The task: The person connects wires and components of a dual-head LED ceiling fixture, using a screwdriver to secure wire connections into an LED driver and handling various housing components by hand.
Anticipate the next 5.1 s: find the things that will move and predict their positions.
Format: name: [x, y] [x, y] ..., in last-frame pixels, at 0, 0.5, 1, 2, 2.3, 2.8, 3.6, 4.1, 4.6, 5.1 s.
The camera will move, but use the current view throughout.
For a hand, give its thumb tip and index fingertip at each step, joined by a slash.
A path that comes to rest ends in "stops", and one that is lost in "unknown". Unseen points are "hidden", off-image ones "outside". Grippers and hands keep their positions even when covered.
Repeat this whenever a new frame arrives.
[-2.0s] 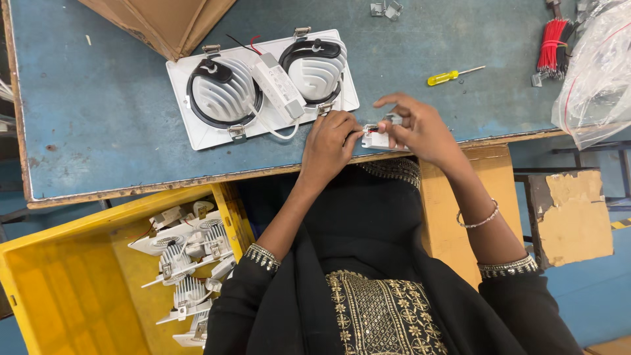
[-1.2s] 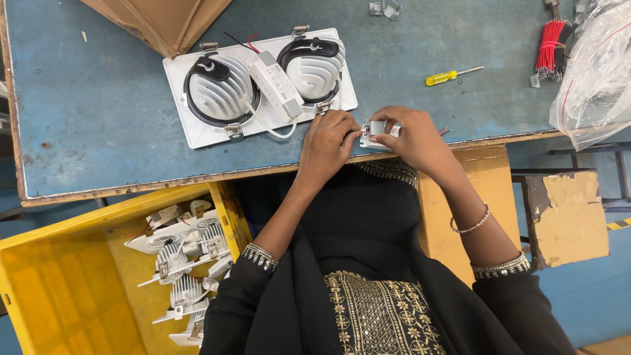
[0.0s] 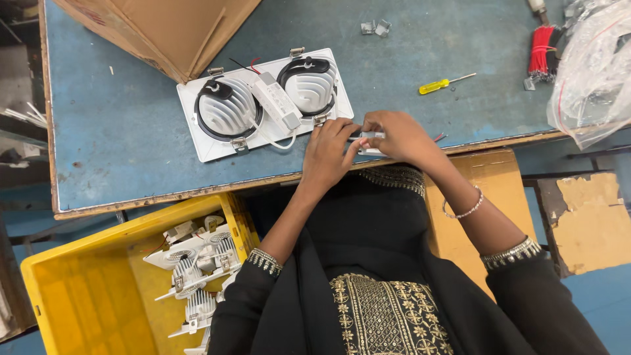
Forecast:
white dual-head LED fixture: [265, 105] [265, 105] [265, 105] [264, 95] [262, 104] [253, 144] [220, 185] outside outside outside
white LED driver: [377, 147] [374, 149] [372, 147] [285, 75] [277, 86] [247, 133] [194, 173] outside outside outside
small translucent gray terminal cover: [367, 141] [358, 147] [355, 146] hidden hidden hidden hidden hidden hidden hidden
left hand: [363, 142]/[357, 130] [367, 158]/[360, 139] [368, 155]/[363, 141] [288, 170]/[265, 149] [292, 165]/[246, 142] [266, 167]/[237, 143] [204, 206]/[171, 186] outside outside outside
right hand: [363, 145]/[366, 130] [365, 159]/[366, 134] [363, 156]/[374, 143] [340, 93]/[347, 86] [331, 86]/[336, 102] [321, 150]/[308, 141] [330, 155]/[329, 170] [379, 81]/[368, 83] [375, 77]/[360, 82] [374, 77]/[360, 81]

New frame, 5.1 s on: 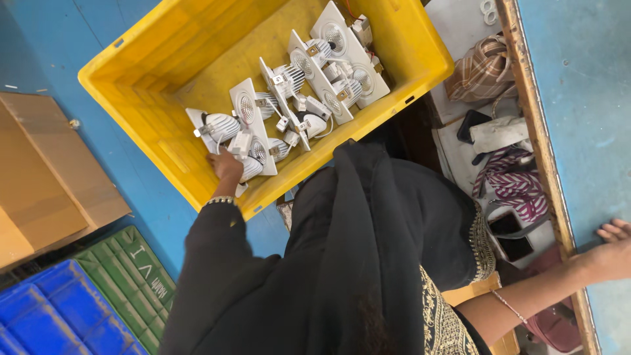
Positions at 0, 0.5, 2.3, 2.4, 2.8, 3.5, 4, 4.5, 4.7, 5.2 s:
white LED driver: [241, 144] [247, 117] hidden hidden hidden hidden hidden hidden hidden hidden
left hand: [238, 159]/[218, 142] [264, 138]/[250, 130] [471, 171]/[452, 177] [529, 210]/[516, 211] outside outside [604, 111]/[607, 115] [616, 82]/[621, 88] outside [610, 226]/[611, 218]
right hand: outside/[626, 217] outside/[611, 216] unknown

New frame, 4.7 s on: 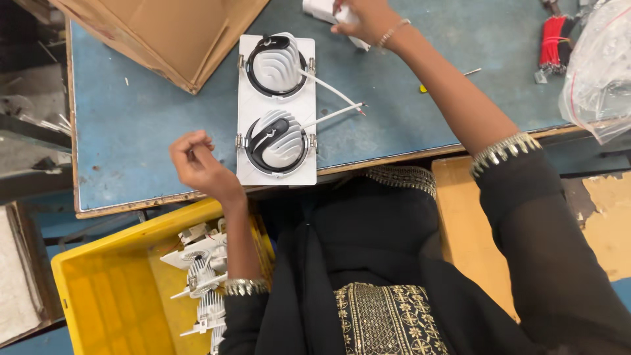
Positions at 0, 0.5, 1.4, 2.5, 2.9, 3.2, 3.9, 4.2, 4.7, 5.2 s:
white dual-head LED fixture: [277, 110] [277, 110] [277, 110] [273, 118] [271, 123] [264, 122] [257, 120] [252, 122] stops
white LED driver: [355, 32] [402, 97] [382, 122] [382, 122] [382, 122] [382, 122] [360, 137] [359, 135] [356, 140] [351, 152]
white LED driver: [320, 9] [328, 29] [328, 29] [328, 29] [328, 29] hidden hidden hidden hidden hidden
yellow-handled screwdriver: [444, 82] [444, 82] [444, 82] [444, 82] [444, 82] [430, 86] [370, 144] [371, 147] [375, 131] [363, 152]
left hand: [204, 138]/[209, 134] [353, 119]/[347, 117] [353, 136]/[350, 135] [350, 151]/[348, 146] [342, 138]/[341, 138] [346, 141]/[345, 141] [347, 150]/[347, 147] [347, 152]/[345, 148] [344, 148]/[342, 145] [336, 147]/[336, 145]
right hand: [336, 28]/[343, 10] [383, 110]/[382, 69] [452, 93]/[447, 82] [361, 147]/[359, 144] [384, 140]/[383, 140] [432, 92]/[433, 76] [365, 156]/[365, 128] [359, 152]/[357, 152] [373, 143]/[376, 121] [365, 167]/[367, 139]

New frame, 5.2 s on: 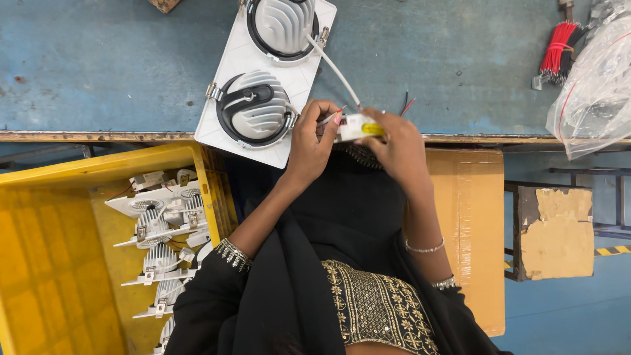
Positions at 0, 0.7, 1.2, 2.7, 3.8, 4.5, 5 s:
white dual-head LED fixture: [266, 73] [261, 73] [256, 76] [254, 74] [256, 74] [264, 70] [266, 56]
white LED driver: [357, 126] [364, 124] [364, 124] [349, 118] [364, 124] [369, 87] [376, 92]
yellow-handled screwdriver: [374, 129] [412, 86] [404, 79] [364, 113] [416, 111] [391, 63] [396, 101]
left hand: [336, 115]/[336, 113] [334, 119]/[331, 115] [338, 115]/[335, 112] [327, 119]/[325, 115] [338, 118]/[335, 113] [351, 78]/[349, 71] [358, 90]/[356, 87]
right hand: [360, 142]/[368, 112] [422, 75]/[403, 101] [425, 66]/[405, 89] [354, 127]/[350, 101] [446, 98]/[424, 123] [382, 41]/[385, 67] [372, 110]/[382, 78]

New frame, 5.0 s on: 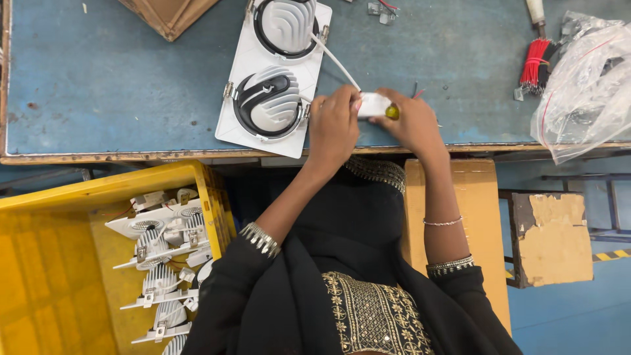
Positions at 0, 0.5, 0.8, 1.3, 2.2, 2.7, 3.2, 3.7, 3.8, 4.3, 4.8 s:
white LED driver: [374, 105] [362, 126] [359, 128] stops
yellow-handled screwdriver: [392, 112] [417, 108] [396, 119] [387, 117] [373, 112] [382, 107] [381, 111] stops
left hand: [357, 103]/[355, 100] [337, 131]/[334, 127] [334, 130]/[332, 124] [336, 131]/[332, 125] [335, 125]/[332, 120] [332, 127]/[330, 123] stops
right hand: [370, 121]/[378, 91] [441, 93]/[409, 125] [425, 92]/[413, 127] [408, 96]/[401, 127] [390, 89]/[387, 118] [403, 82]/[393, 111] [404, 82]/[396, 112] [398, 82]/[395, 112] [397, 84]/[394, 114] [390, 89]/[392, 116] [389, 87]/[390, 114]

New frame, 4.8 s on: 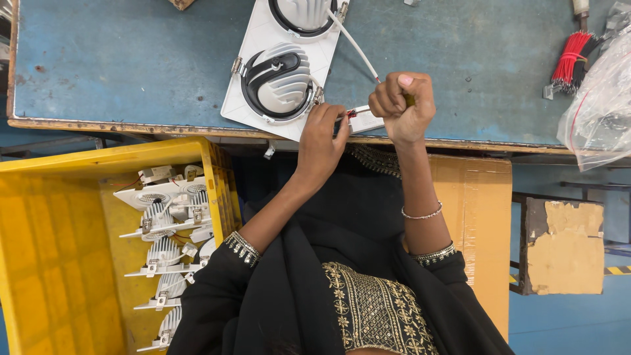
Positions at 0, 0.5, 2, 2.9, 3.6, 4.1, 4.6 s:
white LED driver: [368, 119] [368, 117] [380, 125] stops
yellow-handled screwdriver: [394, 105] [394, 104] [403, 129] [401, 130] [402, 129] [430, 112] [416, 110]
left hand: [346, 121]/[343, 112] [349, 114]/[347, 110] [365, 123]/[361, 120] [357, 120]/[359, 114] [355, 129]/[365, 113] [359, 120]/[363, 116] [358, 121]/[363, 116]
right hand: [408, 77]/[407, 106] [411, 76]/[407, 105] [375, 140]/[384, 111] [376, 139]/[383, 109] [377, 139]/[384, 108] [481, 80]/[448, 123] [450, 80]/[432, 118]

